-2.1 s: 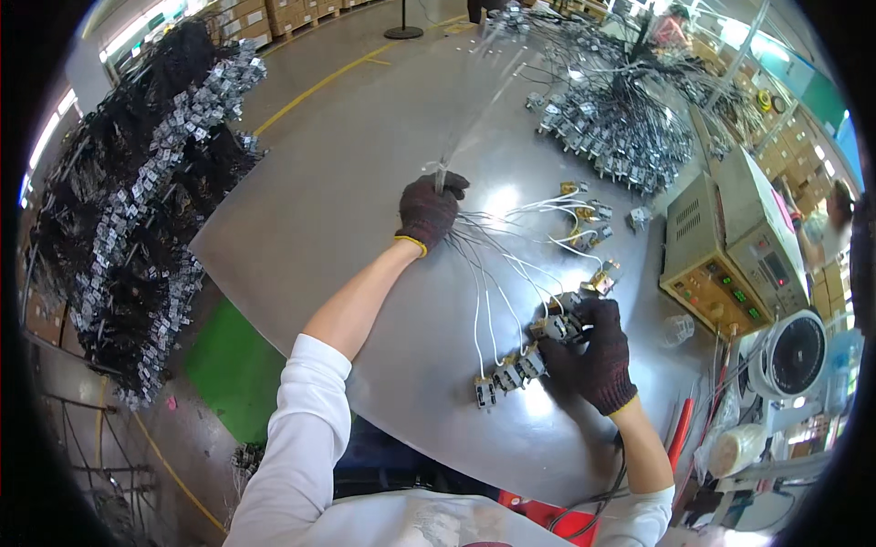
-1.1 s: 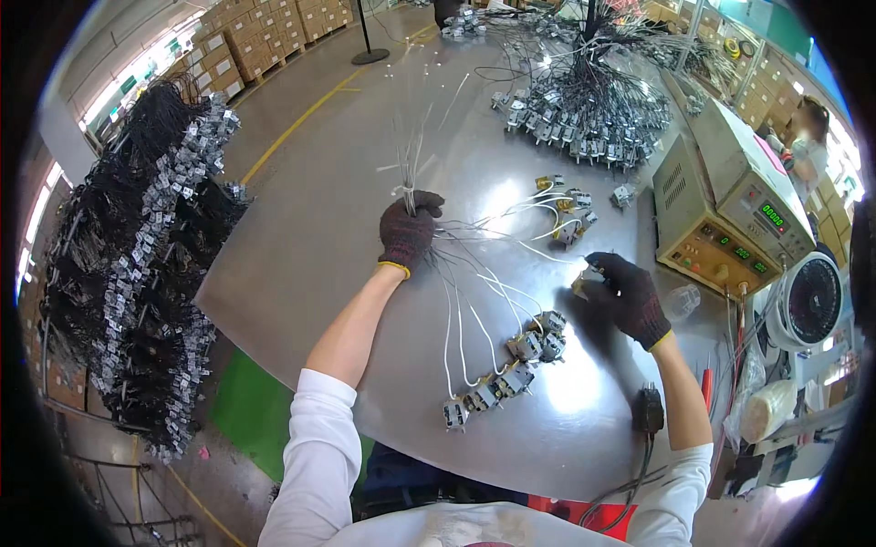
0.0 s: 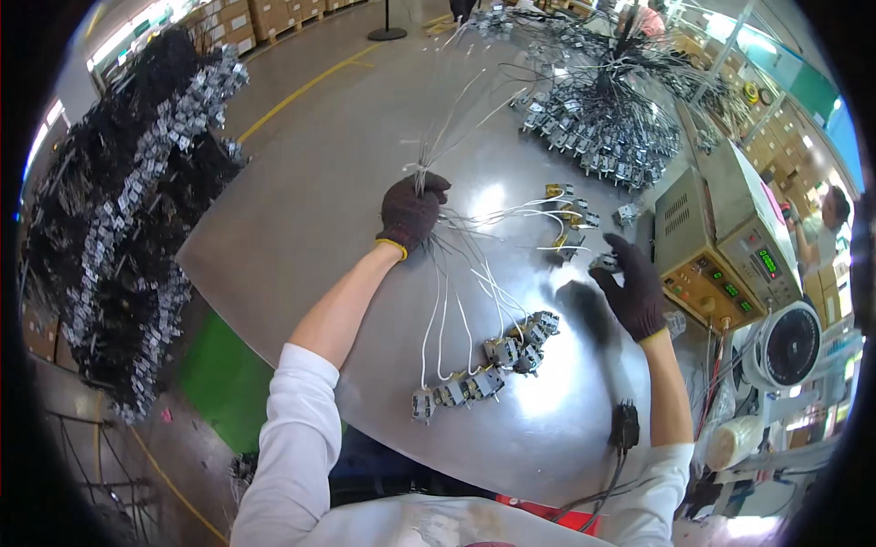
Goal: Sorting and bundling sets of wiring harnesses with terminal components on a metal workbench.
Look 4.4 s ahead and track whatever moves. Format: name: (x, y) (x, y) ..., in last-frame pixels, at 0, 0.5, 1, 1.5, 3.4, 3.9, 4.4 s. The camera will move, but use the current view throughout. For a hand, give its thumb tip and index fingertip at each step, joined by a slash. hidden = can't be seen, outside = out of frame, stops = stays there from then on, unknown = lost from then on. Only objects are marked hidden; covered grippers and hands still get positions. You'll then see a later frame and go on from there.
bundle of white wires with metal terminals: (479, 267) (475, 277) (470, 275) (472, 268) (519, 265) (512, 261) (493, 295)
left hand: (428, 194)/(443, 186) (426, 191)/(438, 177) (431, 186)/(441, 178) (441, 186)/(450, 179) (476, 177)/(475, 168) (472, 177)/(470, 169) (448, 191)/(442, 172)
right hand: (596, 273)/(605, 240) (533, 303)/(533, 279) (574, 250)/(578, 247) (562, 288)/(564, 269) (630, 237)/(629, 214) (584, 269)/(578, 249) (568, 291)/(567, 266)

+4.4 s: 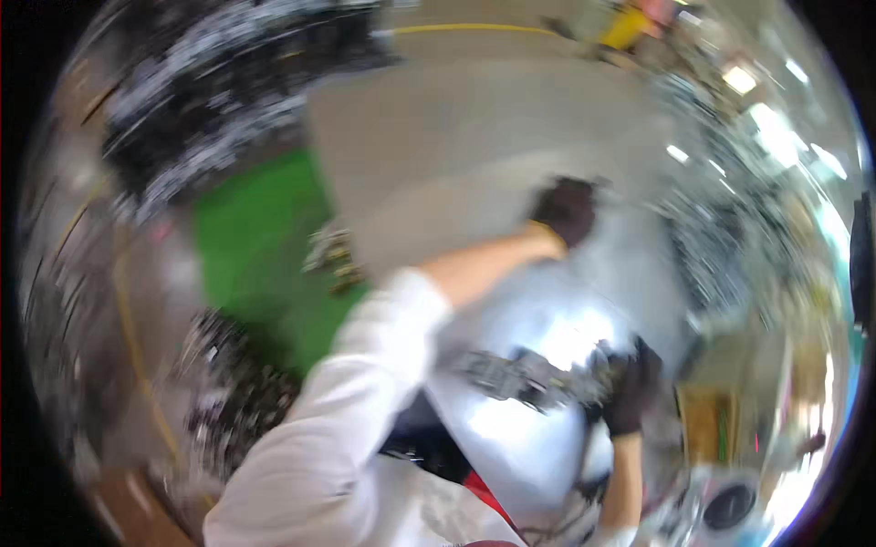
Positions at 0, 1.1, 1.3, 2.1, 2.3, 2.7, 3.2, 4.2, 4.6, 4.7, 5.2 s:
bundle of white wires with metal terminals: (561, 321) (577, 354) stops
black test probe with cable: (605, 492) (605, 492) (605, 492) (591, 501) (601, 499) (650, 458) (657, 426) (648, 433) (645, 435) stops
left hand: (585, 214)/(588, 194) (583, 336)/(632, 335) (594, 332)/(621, 336) (574, 336)/(619, 344) (578, 335)/(621, 345) (570, 333)/(623, 343) (587, 322)/(627, 341) (581, 325)/(633, 341) (573, 328)/(629, 340) (574, 329)/(631, 341) (570, 335)/(632, 339)
right hand: (631, 361)/(638, 340) (621, 372)/(637, 348) (633, 371)/(653, 347) (567, 499)/(603, 481) (583, 500)/(616, 489) (640, 464)/(652, 452) (643, 422)/(653, 414) (630, 437)/(647, 422) (624, 437)/(640, 425) (623, 429)/(639, 419) (623, 429)/(638, 418)

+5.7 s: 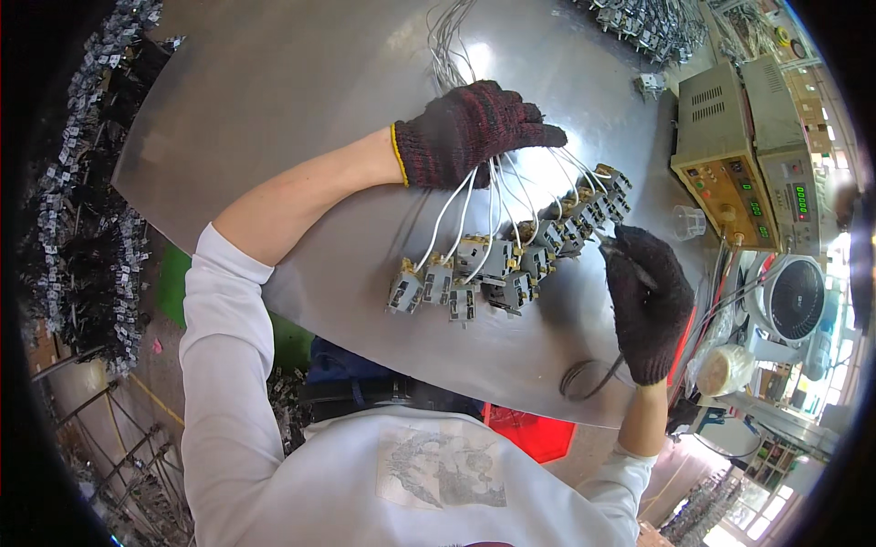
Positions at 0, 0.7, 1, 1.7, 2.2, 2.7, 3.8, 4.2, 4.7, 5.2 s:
black test probe with cable: (624, 260) (610, 263) (614, 258) (609, 248) (607, 250) (615, 241) (608, 246) (592, 255) (590, 283) (612, 274)
left hand: (487, 164)/(561, 134) (493, 154)/(559, 129) (492, 150)/(556, 128) (490, 146)/(556, 126) (485, 157)/(558, 126) (488, 159)/(559, 126) (484, 156)/(557, 120) (485, 158)/(559, 120) (496, 152)/(552, 118) (494, 154)/(541, 105)
right hand: (611, 264)/(620, 239) (599, 264)/(605, 243) (598, 264)/(602, 243) (599, 257)/(603, 236) (598, 264)/(604, 242) (605, 246)/(609, 229) (594, 259)/(596, 236) (585, 264)/(586, 237) (585, 283)/(588, 258) (600, 277)/(602, 253)

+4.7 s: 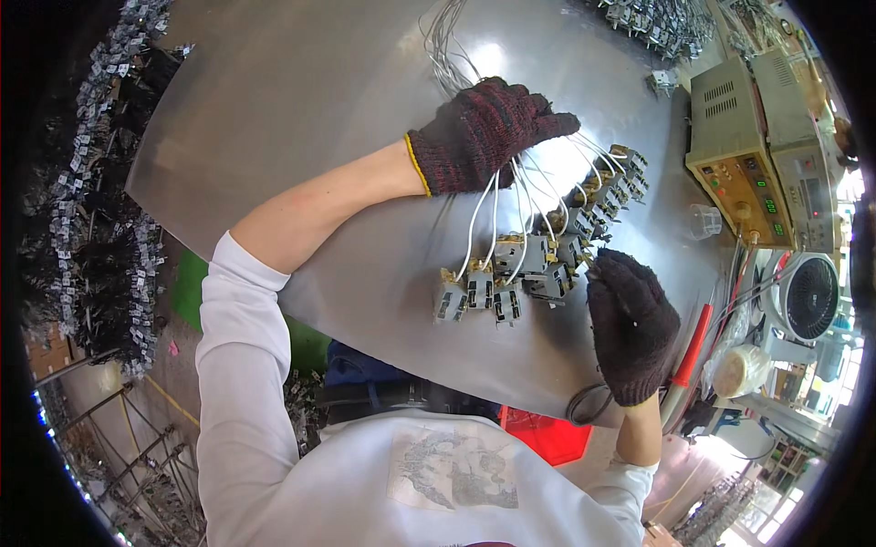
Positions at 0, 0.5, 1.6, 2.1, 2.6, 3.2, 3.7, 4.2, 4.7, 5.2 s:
bundle of white wires with metal terminals: (523, 186) (525, 177) (533, 173) (534, 173) (534, 172) (541, 174) (544, 166) (549, 162) (547, 163) (554, 160)
black test probe with cable: (606, 284) (628, 275) (609, 286) (614, 281) (605, 254) (615, 307) (602, 301) (624, 295) (609, 297) (605, 314)
left hand: (511, 154)/(565, 118) (508, 156)/(554, 106) (518, 146)/(557, 104) (518, 150)/(559, 101) (519, 154)/(558, 102) (522, 155)/(557, 103) (512, 145)/(541, 90) (515, 142)/(530, 89) stops
right hand: (601, 285)/(604, 259) (616, 278)/(618, 255) (601, 300)/(603, 277) (610, 295)/(614, 266) (609, 246)/(601, 226) (608, 312)/(609, 289) (597, 312)/(599, 291) (616, 304)/(617, 284) (605, 312)/(604, 291) (605, 323)/(607, 301)

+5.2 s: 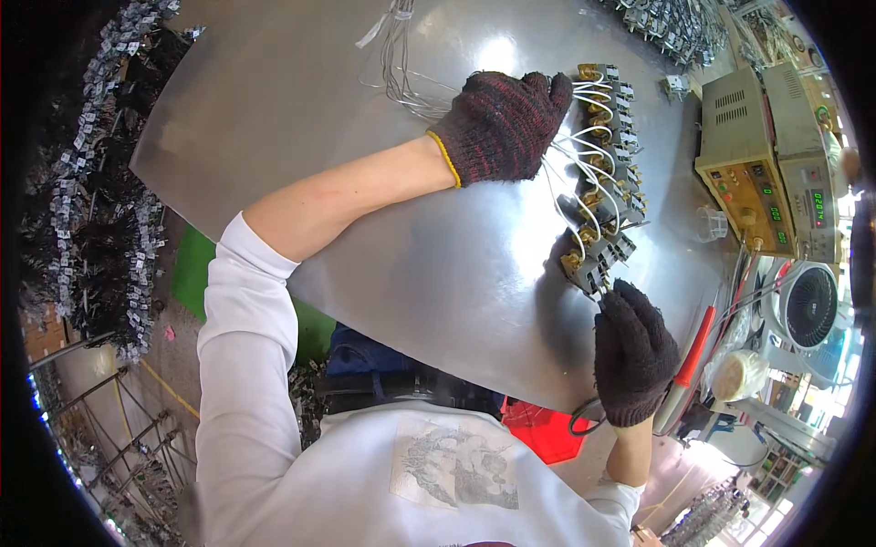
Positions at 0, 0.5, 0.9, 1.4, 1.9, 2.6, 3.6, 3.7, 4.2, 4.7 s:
bundle of white wires with metal terminals: (567, 155) (603, 151) (589, 129) (217, 190) (180, 392) (247, 413) hidden hidden hidden hidden
bundle of white wires with metal terminals: hidden hidden (289, 227) (289, 227) (289, 227) (289, 227) (289, 227) (289, 227) (289, 271) (291, 318)
left hand: (534, 133)/(550, 84) (566, 125)/(572, 93) (556, 119)/(565, 81) (174, 200)/(166, 167) (159, 398)/(152, 394) (247, 432)/(251, 441) (292, 301)/(287, 297) (290, 273)/(280, 266) (297, 263)/(291, 255) (291, 312)/(282, 315)
right hand: (612, 318)/(616, 296) (660, 307)/(670, 283) (662, 258)/(668, 224) (530, 244)/(517, 196) (451, 219)/(419, 177) (378, 190)/(335, 164) (276, 178)/(263, 163) (285, 175)/(273, 159) (273, 171)/(260, 155) (234, 173)/(221, 159)

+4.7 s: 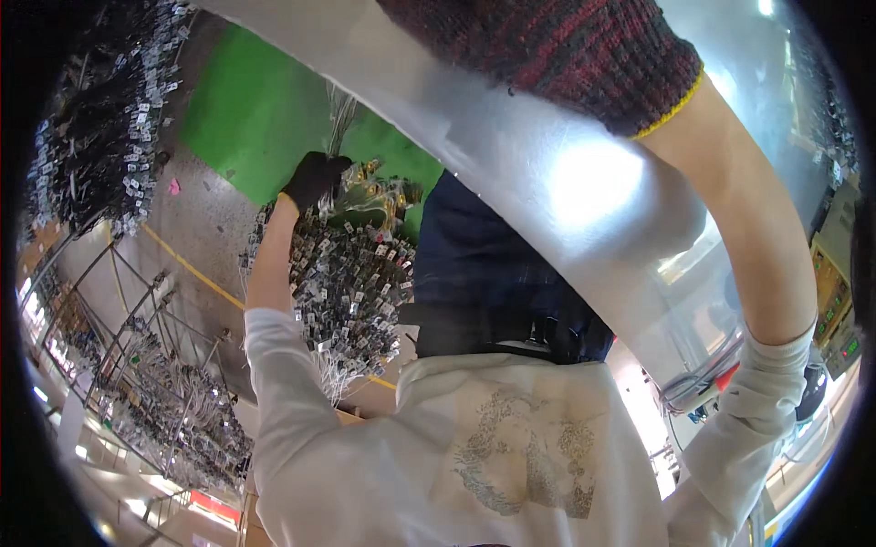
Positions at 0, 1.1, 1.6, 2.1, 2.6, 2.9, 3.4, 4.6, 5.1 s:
bundle of white wires with metal terminals: (349, 185) (194, 279) (149, 487) hidden (747, 249) (700, 85) (731, 95) (792, 136) (754, 101)
left hand: (344, 173)/(330, 174) (108, 293)/(106, 299) unknown
right hand: outside outside (423, 289)/(271, 221) unknown

